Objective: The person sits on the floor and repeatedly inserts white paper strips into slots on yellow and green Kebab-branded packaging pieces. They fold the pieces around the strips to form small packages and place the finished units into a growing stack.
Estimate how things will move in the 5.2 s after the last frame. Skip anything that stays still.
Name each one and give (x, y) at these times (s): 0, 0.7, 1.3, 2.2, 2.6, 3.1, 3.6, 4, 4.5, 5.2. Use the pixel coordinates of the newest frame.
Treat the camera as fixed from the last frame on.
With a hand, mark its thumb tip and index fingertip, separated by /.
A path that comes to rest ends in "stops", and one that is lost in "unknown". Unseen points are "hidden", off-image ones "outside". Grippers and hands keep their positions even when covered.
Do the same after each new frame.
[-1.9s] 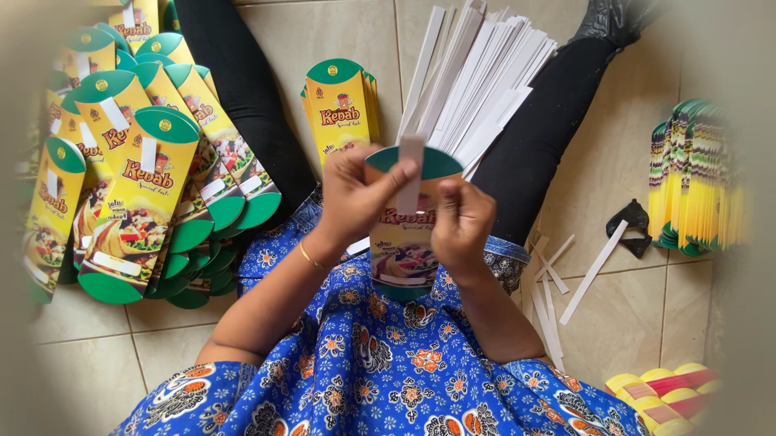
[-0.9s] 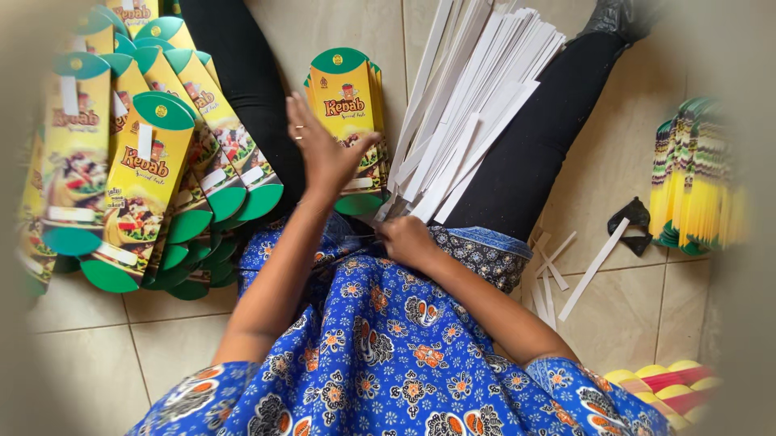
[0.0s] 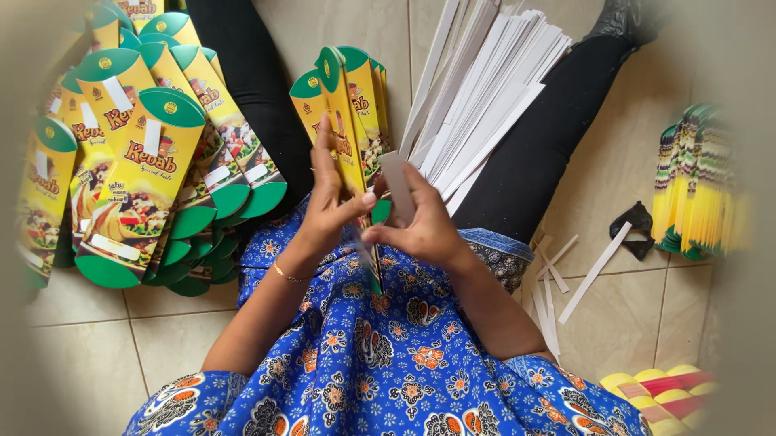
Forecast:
yellow and green Kebab sleeve: (352, 170) (359, 164) (388, 222) (412, 215) (419, 215) (411, 211) (124, 153) (52, 124) stops
yellow and green Kebab sleeve: (318, 128) (318, 128) (318, 128) (318, 128) (318, 128) (318, 128) (318, 128) (344, 137) (333, 147) (392, 180)
white paper strip: (395, 188) (384, 200) (392, 239) (475, 124) (436, 137) (417, 178) (91, 93) hidden hidden hidden
white paper strip: hidden hidden hidden hidden hidden hidden hidden (410, 216) (416, 187) (407, 206)
left hand: (370, 199)/(327, 119) (348, 187)/(347, 159) (381, 224)/(403, 191) (397, 233)/(423, 179) (426, 177)/(425, 186) (405, 183)/(408, 182) (111, 109)/(47, 90) (382, 134)/(302, 110) (350, 154)/(289, 113) (376, 186)/(381, 171)
right hand: (375, 233)/(382, 189) (392, 189)/(379, 200) (497, 132)/(480, 150) (456, 169)/(456, 163) (470, 167)/(452, 181) (461, 168)/(449, 187) (410, 234)/(399, 230) (420, 226)/(421, 222) (417, 188)/(424, 195) (423, 202)/(419, 180)

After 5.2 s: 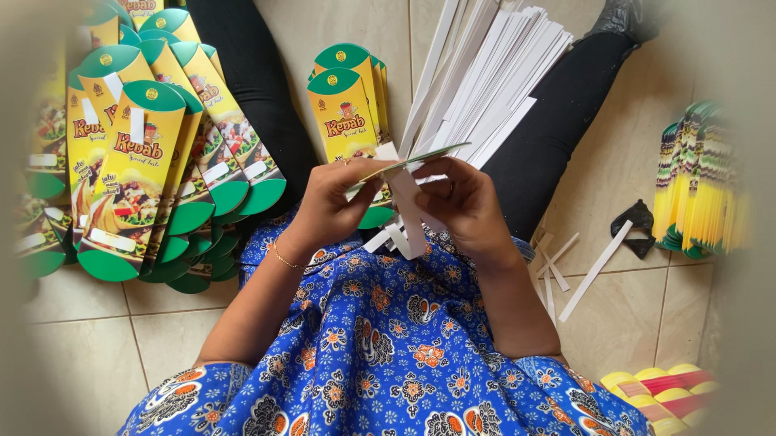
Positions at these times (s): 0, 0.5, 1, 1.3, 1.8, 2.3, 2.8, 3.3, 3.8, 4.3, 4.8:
yellow and green Kebab sleeve: (386, 177) (393, 224) (391, 196) (396, 193) (415, 217) (424, 201) (245, 130) (47, 120) stops
yellow and green Kebab sleeve: (349, 143) (349, 143) (349, 143) (349, 143) (349, 143) (349, 143) (349, 143) (349, 145) (372, 149) (407, 230) (402, 208)
white paper strip: (405, 203) (396, 235) (422, 227) (515, 218) (439, 103) (435, 154) (194, 85) hidden hidden hidden hidden
white paper strip: hidden hidden hidden hidden hidden hidden hidden (428, 189) (402, 179) (423, 246) (442, 260)
left hand: (374, 183)/(379, 168) (390, 224)/(406, 196) (372, 240)/(400, 171) (386, 230)/(376, 127) (416, 161)/(407, 164) (431, 169)/(429, 168) (210, 106)/(198, 87) (379, 149)/(304, 118) (351, 165)/(344, 149) (380, 233)/(411, 189) (371, 242)/(420, 174)
right hand: (421, 199)/(417, 178) (470, 121)/(455, 138) (514, 146)/(520, 120) (442, 188)/(460, 178) (457, 159)/(442, 180) (471, 160)/(455, 182) (368, 251)/(360, 254) (420, 225)/(411, 221) (413, 182)/(405, 196) (471, 162)/(460, 183) (495, 161)/(500, 143)

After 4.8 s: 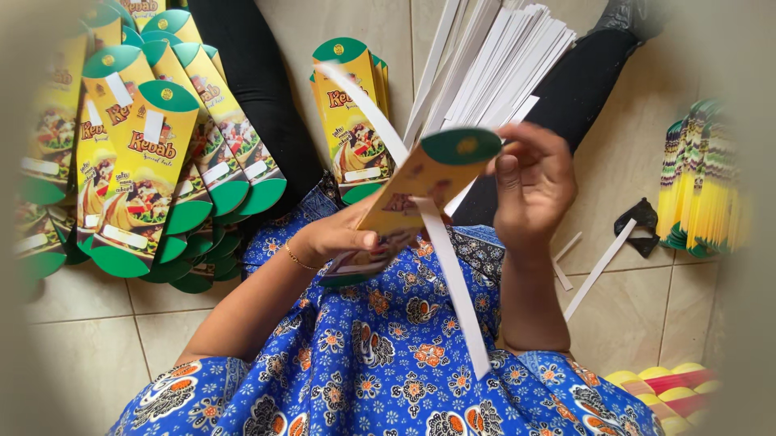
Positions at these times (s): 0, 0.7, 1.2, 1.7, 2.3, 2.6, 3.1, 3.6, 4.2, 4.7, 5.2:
yellow and green Kebab sleeve: (406, 208) (402, 206) (411, 212) (419, 211) (174, 143) (58, 122) stops
yellow and green Kebab sleeve: (352, 120) (352, 120) (352, 120) (352, 120) (352, 120) (352, 120) (343, 130) (379, 158) (421, 166) (405, 173) (401, 223)
yellow and green Kebab sleeve: hidden hidden hidden hidden hidden hidden hidden (301, 105) (344, 131) stops
white paper strip: (446, 260) (445, 99) (405, 121) (436, 165) (115, 84) hidden hidden hidden hidden hidden hidden
white paper strip: hidden hidden hidden hidden hidden hidden (418, 201) (425, 204) (523, 168) (472, 234) (392, 248)
left hand: (375, 243)/(423, 174) (414, 179)/(414, 162) (419, 159)/(420, 156) (434, 176)/(433, 174) (131, 98)/(117, 79) (354, 137)/(282, 84) (373, 140)/(297, 101) (356, 160)/(357, 144) (378, 196)/(389, 144) (370, 192)/(390, 161) (385, 225)/(409, 203)
right hand: (499, 161)/(504, 143) (442, 169)/(437, 165) (460, 170)/(444, 182) (470, 172)/(456, 189) (395, 225)/(390, 227) (415, 226)/(416, 226) (427, 207)/(427, 204) (433, 200)/(432, 205) (416, 181)/(422, 176) (409, 186)/(413, 180) (512, 105)/(483, 127)

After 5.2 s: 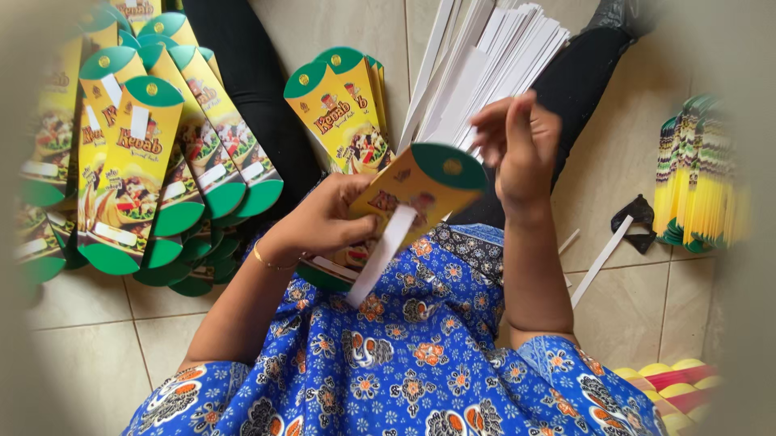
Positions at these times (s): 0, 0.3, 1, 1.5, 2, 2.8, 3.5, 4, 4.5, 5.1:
yellow and green Kebab sleeve: (388, 218) (403, 204) (422, 212) (424, 213) (307, 135) (73, 144) stops
yellow and green Kebab sleeve: (336, 133) (336, 133) (336, 133) (336, 133) (341, 133) (345, 133) (377, 153) (383, 228) (393, 210) (385, 201)
white paper strip: (386, 246) (420, 247) (450, 111) (420, 157) (286, 106) (118, 115) stops
white paper strip: hidden hidden hidden hidden hidden (407, 184) (389, 195) (393, 244) (394, 244) (450, 96)
left hand: (379, 224)/(402, 202) (359, 243)/(414, 177) (410, 189)/(408, 141) (416, 169)/(417, 158) (293, 128)/(284, 117) (353, 138)/(307, 119) (361, 177)/(362, 145) (380, 231)/(400, 202) (359, 248)/(409, 188) (366, 226)/(392, 157)
right hand: (502, 103)/(473, 125) (494, 132)/(485, 120) (453, 146)/(434, 159) (467, 161)/(447, 173) (352, 227)/(345, 219) (415, 190)/(411, 199) (391, 179)/(393, 157) (441, 135)/(434, 137) (474, 135)/(471, 126) (428, 167)/(441, 147)

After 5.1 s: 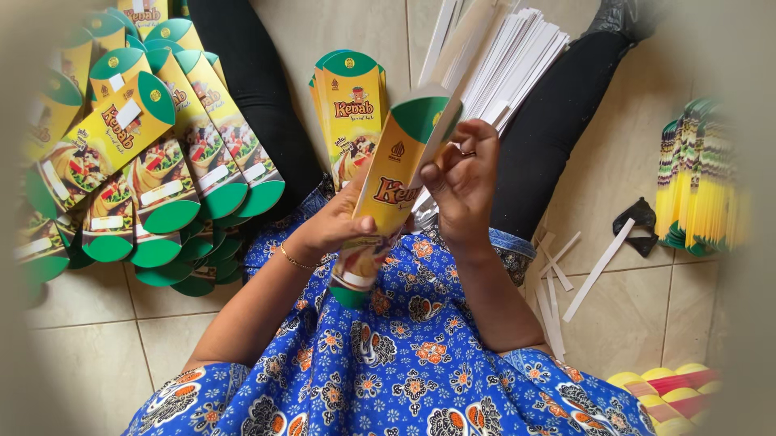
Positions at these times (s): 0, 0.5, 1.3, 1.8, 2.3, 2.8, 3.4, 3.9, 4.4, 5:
yellow and green Kebab sleeve: (390, 200) (409, 204) (265, 143) (134, 181) stops
yellow and green Kebab sleeve: (353, 126) (353, 126) (353, 126) (354, 127) (374, 135) (394, 205) (391, 189) (415, 189) (428, 193) (323, 124)
white paper strip: (455, 97) (416, 125) (233, 106) (120, 131) stops
white paper strip: hidden hidden hidden (418, 187) (400, 162) (403, 208) (422, 186) (535, 83) (460, 106) (299, 92)
left hand: (371, 225)/(396, 157) (416, 172)/(417, 176) (238, 122)/(224, 108) (392, 138)/(322, 96) (362, 146)/(355, 118) (379, 214)/(383, 158) (365, 232)/(402, 161) (390, 224)/(427, 172) (418, 171)/(422, 167) (298, 125)/(293, 117)
right hand: (432, 167)/(445, 147) (448, 163)/(434, 166) (357, 249)/(363, 262) (416, 229)/(413, 225) (417, 182)/(412, 191) (448, 153)/(435, 172) (497, 135)/(505, 111) (431, 170)/(434, 162) (462, 155)/(452, 180) (364, 235)/(358, 225)

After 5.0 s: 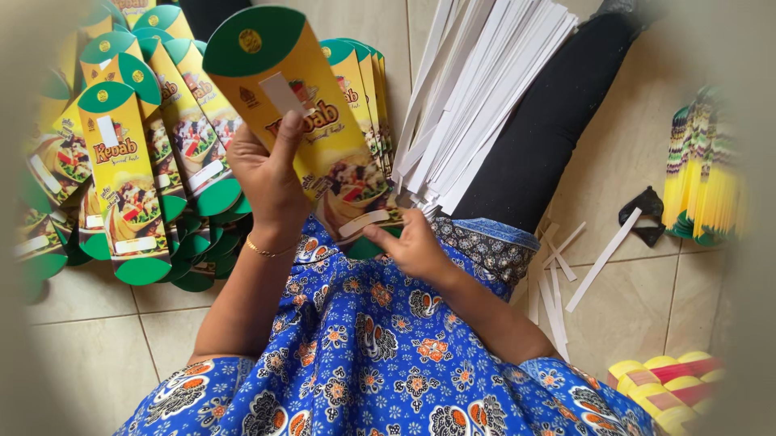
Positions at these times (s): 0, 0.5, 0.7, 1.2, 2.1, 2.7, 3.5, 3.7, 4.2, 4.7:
yellow and green Kebab sleeve: (309, 133) (88, 152) (71, 127) (71, 127) (71, 127) (71, 127) (71, 127) (71, 127) hidden hidden
yellow and green Kebab sleeve: (353, 111) (353, 111) (343, 122) (393, 152) (402, 208) (408, 190) (411, 203) (406, 192) (124, 154) (89, 139)
white paper strip: (283, 97) (62, 100) (41, 76) (41, 76) (41, 76) (41, 76) (41, 76) (41, 76) hidden hidden
white paper strip: hidden hidden (460, 133) (426, 199) (443, 238) (477, 96) (420, 144) (412, 159) (80, 92) (51, 98)
left hand: (292, 121)/(288, 113) (318, 138)/(247, 80) (371, 117)/(298, 95) (375, 171)/(375, 140) (368, 235)/(421, 175) (400, 223)/(416, 156) (420, 144)/(418, 142) (404, 169)/(407, 164) (94, 112)/(68, 98) (383, 125)/(308, 96)
right hand: (363, 234)/(357, 223) (431, 168)/(422, 161) (434, 181)/(430, 177) (421, 171)/(418, 172) (488, 139)/(482, 136) (468, 143)/(463, 147) (459, 166)/(452, 185) (440, 168)/(434, 176) (412, 201)/(408, 195) (425, 201)/(422, 197)

